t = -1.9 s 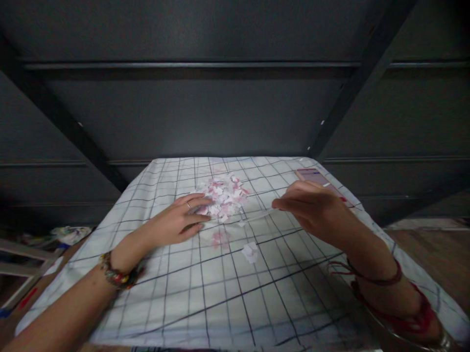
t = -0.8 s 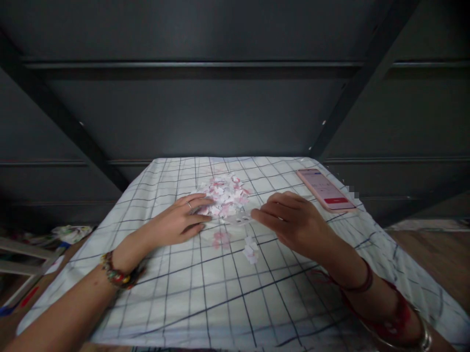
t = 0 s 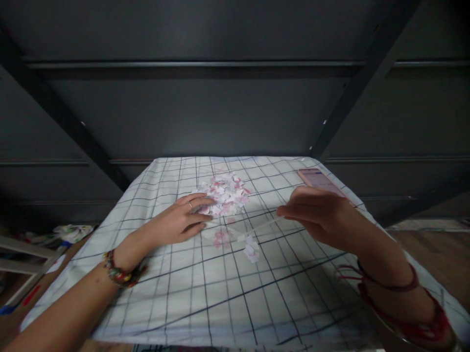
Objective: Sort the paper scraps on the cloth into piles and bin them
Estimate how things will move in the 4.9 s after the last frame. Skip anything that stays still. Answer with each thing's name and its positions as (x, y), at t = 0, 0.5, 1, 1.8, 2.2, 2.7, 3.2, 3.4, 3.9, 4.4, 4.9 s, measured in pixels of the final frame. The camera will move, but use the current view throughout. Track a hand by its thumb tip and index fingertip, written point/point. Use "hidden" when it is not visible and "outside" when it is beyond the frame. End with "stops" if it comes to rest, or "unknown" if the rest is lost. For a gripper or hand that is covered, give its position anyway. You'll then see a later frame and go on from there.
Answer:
clear plastic ruler: (248, 228) (257, 220) (252, 204) (266, 212) (266, 210) (264, 225) (268, 228) (258, 211) (246, 211) (239, 219) (242, 213)
right hand: (289, 211)/(276, 217) (296, 205)/(283, 210) (288, 197)/(272, 201) (296, 201)/(287, 208) (298, 200)/(289, 207) (300, 209)/(291, 219) (298, 210)/(288, 219) (290, 203)/(282, 208) (280, 210)/(264, 215) (273, 215)/(258, 221) (276, 208)/(258, 211)

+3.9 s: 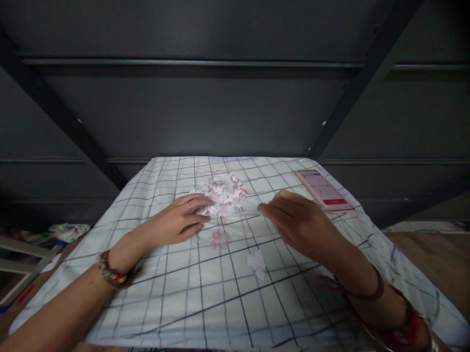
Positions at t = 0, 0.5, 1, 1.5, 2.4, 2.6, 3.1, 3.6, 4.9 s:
clear plastic ruler: (244, 211) (236, 220) (240, 214) (240, 203) (229, 225) (231, 221) (226, 229) (242, 226) (233, 233)
right hand: (278, 211)/(262, 216) (271, 216)/(255, 221) (274, 209)/(256, 211) (273, 205)/(253, 207) (265, 215)/(251, 222) (266, 214)/(249, 218) (264, 219)/(248, 225) (287, 215)/(270, 219) (277, 228)/(259, 231)

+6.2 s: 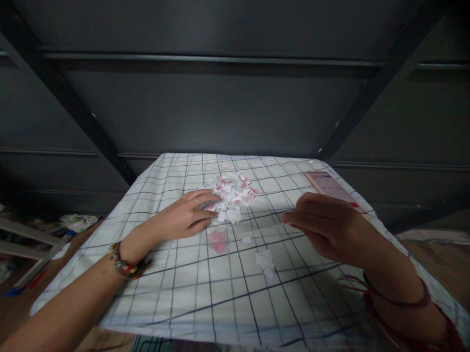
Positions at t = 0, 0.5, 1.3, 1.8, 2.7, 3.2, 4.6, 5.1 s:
clear plastic ruler: (260, 230) (275, 231) (247, 215) (243, 224) (255, 222) (269, 231) (268, 207) (277, 223)
white paper scrap: (247, 240) (258, 254) hidden hidden hidden hidden hidden hidden
right hand: (304, 219)/(288, 224) (308, 214)/(297, 221) (283, 213)/(265, 214) (281, 217)/(265, 221) (303, 215)/(280, 220) (309, 211)/(293, 217) (305, 203)/(290, 202) (306, 213)/(293, 215)

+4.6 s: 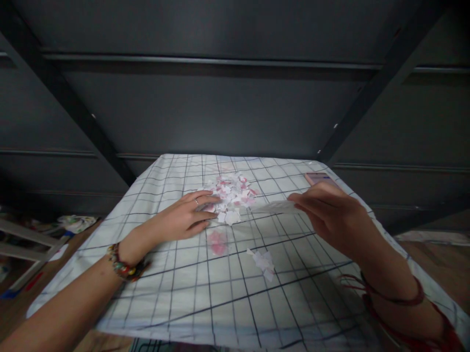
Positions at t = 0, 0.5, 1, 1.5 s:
clear plastic ruler: (267, 208) (276, 224) (262, 231) (255, 230)
right hand: (303, 204)/(289, 203) (305, 214)/(292, 216) (303, 219)/(286, 224) (299, 223)/(282, 227)

